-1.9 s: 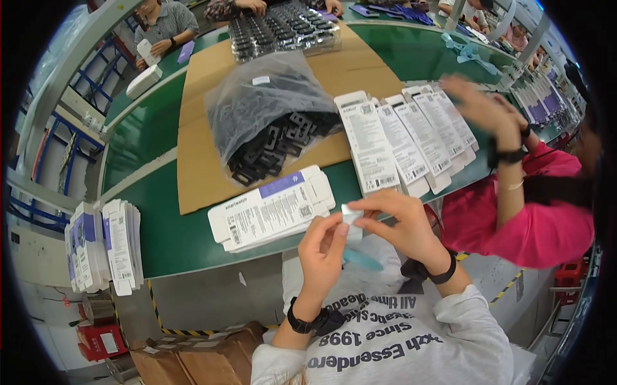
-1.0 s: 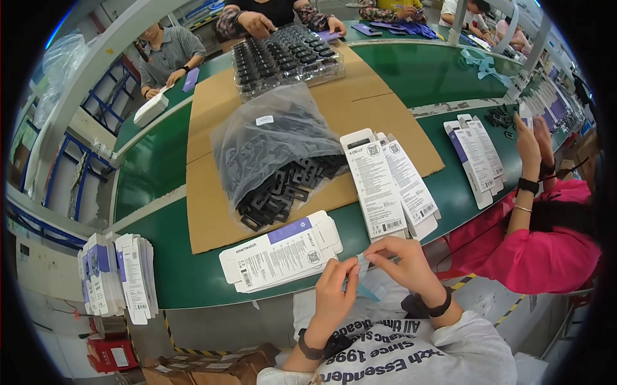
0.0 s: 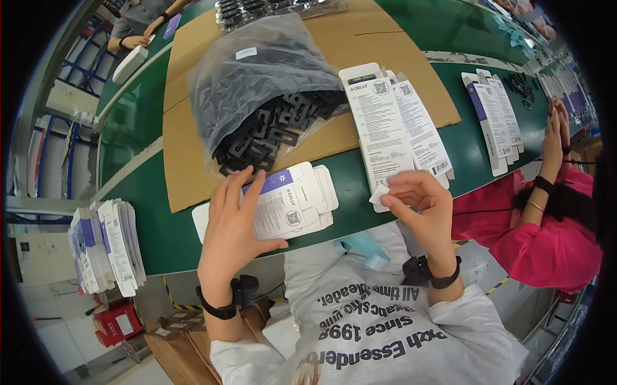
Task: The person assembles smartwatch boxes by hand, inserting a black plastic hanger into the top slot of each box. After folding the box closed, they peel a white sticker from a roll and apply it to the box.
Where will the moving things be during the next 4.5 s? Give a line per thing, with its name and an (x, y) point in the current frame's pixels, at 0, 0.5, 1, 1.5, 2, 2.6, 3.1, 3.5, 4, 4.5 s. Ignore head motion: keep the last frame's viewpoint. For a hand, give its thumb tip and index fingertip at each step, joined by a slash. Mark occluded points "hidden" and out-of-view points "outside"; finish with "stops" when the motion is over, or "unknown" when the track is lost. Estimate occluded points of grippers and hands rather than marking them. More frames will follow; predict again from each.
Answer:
small white sticker: (379, 194) (435, 178) (417, 181) (409, 179) (412, 169) (393, 144) hidden hidden hidden hidden
white and purple smartwatch box: (379, 132) (378, 121) (387, 205) (393, 211) (395, 209) (383, 183) (448, 114) (425, 109) stops
white and purple smartwatch box: (268, 207) (268, 207) (268, 207) (268, 207) (268, 207) (268, 207) (268, 207) (257, 209) (252, 204) (287, 221)
black plastic hanger: hidden hidden hidden hidden hidden hidden hidden hidden (291, 122) (327, 176)
left hand: (276, 236)/(269, 175) (401, 131)/(337, 100) (388, 231)/(348, 178) (384, 236)/(348, 183) (376, 235)/(350, 187) (387, 220)/(338, 159) (353, 238)/(340, 185) (265, 242)/(246, 183) (266, 242)/(231, 187) (296, 250)/(256, 206)
right hand: (386, 200)/(389, 180) (438, 179)/(445, 169) (431, 184)/(439, 172) (422, 181)/(427, 168) (411, 171)/(429, 152) (430, 187)/(450, 139) (467, 136)/(474, 111) (303, 143)/(295, 128) (299, 126)/(299, 108) (326, 181)/(330, 173)

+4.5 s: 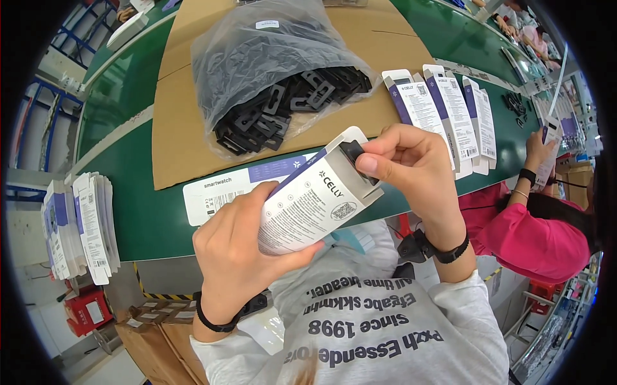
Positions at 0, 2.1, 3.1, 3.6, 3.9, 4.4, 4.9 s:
white and purple smartwatch box: (307, 204) (394, 190) (372, 180) stops
white and purple smartwatch box: (236, 188) (236, 188) (246, 195) (221, 206) (248, 213) (273, 221) (276, 226)
black plastic hanger: (359, 159) (421, 162) hidden hidden hidden (372, 108) (372, 108)
black plastic hanger: hidden hidden hidden (289, 84) (302, 169) (323, 158) (326, 173)
left hand: (306, 238)/(271, 184) (386, 222)/(343, 200) (267, 229)/(244, 167) (252, 230)/(204, 198) (271, 238)/(218, 200) (297, 246)/(242, 203) (297, 253)/(243, 210)
right hand: (358, 164)/(361, 156) (412, 196)/(407, 165) (285, 98)/(274, 90) (297, 92)/(278, 82) (306, 169)/(276, 130) (324, 179)/(324, 159) (328, 192)/(334, 182)

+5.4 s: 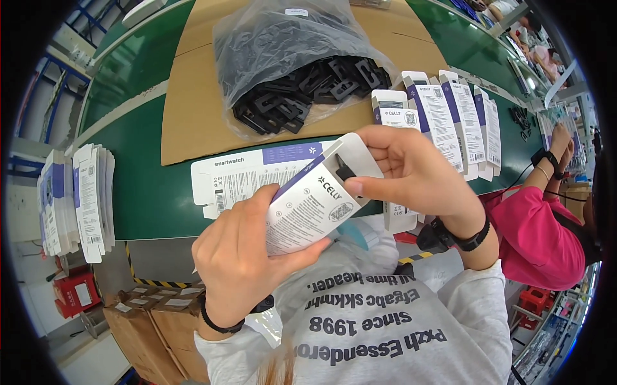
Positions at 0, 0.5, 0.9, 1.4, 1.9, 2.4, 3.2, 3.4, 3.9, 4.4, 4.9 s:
light blue sticker strip: (351, 234) (351, 234) (351, 234) (356, 237) (360, 241) (379, 260) (438, 189) (472, 201) (400, 125) (378, 106) (365, 112)
white and purple smartwatch box: (308, 206) (320, 199) (337, 191) (407, 160) (412, 169) stops
stack of flat smartwatch boxes: (253, 178) (253, 178) (253, 178) (253, 178) (253, 178) (253, 178) (253, 178) (253, 178) (270, 193) (262, 189) (301, 191)
white and purple smartwatch box: (253, 174) (253, 174) (253, 174) (253, 174) (253, 174) (253, 174) (253, 174) (253, 174) (271, 190) (262, 186) (302, 189)
black plastic hanger: (344, 171) (350, 162) (361, 152) (443, 103) (403, 108) stops
left hand: (315, 232)/(273, 189) (321, 227)/(284, 182) (342, 219)/(305, 178) (395, 194)/(364, 164) (351, 229)/(340, 235) (371, 285)/(375, 273) (337, 253)/(341, 238) (299, 222)/(298, 179) (268, 231)/(270, 163) (253, 227)/(247, 147) (296, 224)/(329, 158)
right hand: (348, 196)/(331, 153) (347, 175)/(340, 153) (361, 163)/(356, 138) (402, 208)/(418, 165) (466, 119)/(483, 103) (387, 255)/(365, 253) (496, 155)/(469, 139) (472, 182)/(454, 161) (397, 131)/(384, 123) (387, 75)/(381, 68) (363, 117)/(365, 117)

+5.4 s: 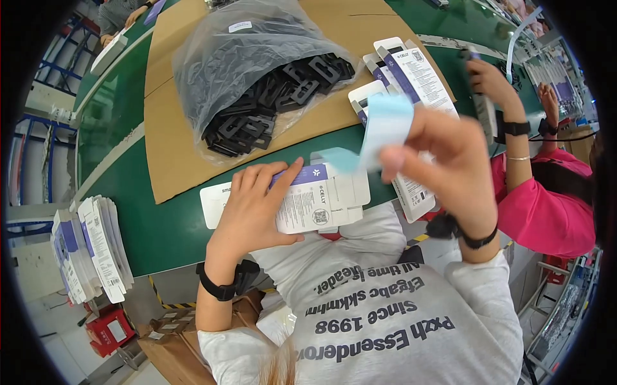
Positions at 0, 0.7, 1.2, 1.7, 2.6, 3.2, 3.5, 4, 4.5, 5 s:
light blue sticker strip: (381, 135) (406, 278) (324, 168) (324, 144) (316, 126) stops
stack of flat smartwatch boxes: (287, 199) (295, 267) (287, 229) (287, 211) (289, 195) stops
white and purple smartwatch box: (287, 197) (296, 264) (287, 226) (287, 209) (284, 196) (276, 190) (302, 205) (337, 214) (342, 214) (353, 209)
black plastic hanger: hidden hidden hidden hidden hidden (285, 100) (381, 153) (395, 153) (385, 171) (411, 157)
left hand: (292, 233)/(301, 163) (301, 284)/(321, 239) (294, 257)/(305, 195) (300, 243)/(304, 177) (305, 234)/(282, 162) (307, 227)/(267, 158) (324, 233)/(276, 187) (343, 246)/(303, 207) (342, 243)/(311, 204) (345, 239)/(315, 198)
right hand: (377, 158)/(381, 150) (436, 273)/(431, 267) (329, 169)/(344, 169) (328, 133)/(340, 130) (283, 124)/(276, 116) (320, 101)/(299, 80) (396, 190)/(403, 165) (389, 193)/(388, 182) (381, 204)/(389, 194) (386, 198)/(370, 167)

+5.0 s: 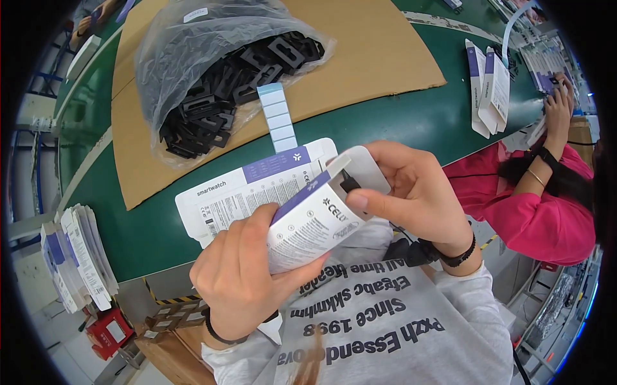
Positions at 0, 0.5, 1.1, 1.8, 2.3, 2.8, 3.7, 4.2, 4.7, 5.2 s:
white and purple smartwatch box: (308, 221) (326, 207) (381, 170) (411, 81) stops
white and purple smartwatch box: (251, 192) (251, 192) (251, 192) (251, 196) (221, 210) (237, 224) (275, 219) (288, 214) (296, 204) (319, 200)
black plastic hanger: (349, 182) (355, 175) (412, 140) hidden hidden hidden (397, 37) stops
black plastic hanger: hidden hidden hidden hidden (221, 93) (289, 163) (326, 169) (331, 165) (338, 158) (345, 155)
left hand: (312, 246)/(270, 205) (325, 234)/(286, 195) (386, 195)/(349, 176) (272, 233)/(248, 165) (250, 245)/(209, 184) (268, 251)/(211, 215) (294, 245)/(239, 211) (296, 245)/(251, 204) (303, 234)/(256, 194) (295, 241)/(246, 189)
right hand: (352, 204)/(336, 165) (364, 192)/(342, 151) (394, 193)/(392, 179) (293, 102)/(271, 86) (220, 99)/(215, 87) (301, 185)/(289, 159) (332, 180)/(311, 128) (330, 188)/(306, 152) (332, 173)/(312, 152) (338, 171)/(316, 144)

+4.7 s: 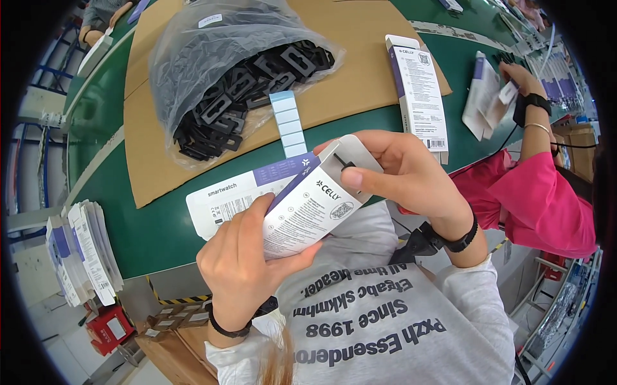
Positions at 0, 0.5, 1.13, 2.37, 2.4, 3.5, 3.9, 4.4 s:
white and purple smartwatch box: (307, 207) (336, 203) (292, 203) (398, 74) stops
white and purple smartwatch box: (246, 193) (246, 193) (246, 193) (271, 195) (269, 195) (291, 215) stops
black plastic hanger: (347, 166) (354, 163) (262, 167) (390, 39) stops
black plastic hanger: hidden hidden hidden (296, 64) (294, 63) (340, 155) (339, 164) (332, 168)
left hand: (311, 237)/(268, 197) (302, 244)/(258, 191) (281, 225)/(249, 201) (281, 237)/(259, 168) (280, 236)/(259, 166) (304, 256)/(250, 205) (304, 257)/(252, 208) (305, 251)/(255, 203)
right hand: (341, 179)/(322, 159) (347, 178)/(327, 151) (300, 261)/(306, 219) (310, 83)/(306, 49) (306, 77)/(302, 47) (348, 173)/(342, 153) (350, 184)/(345, 158) (337, 195)/(322, 156)

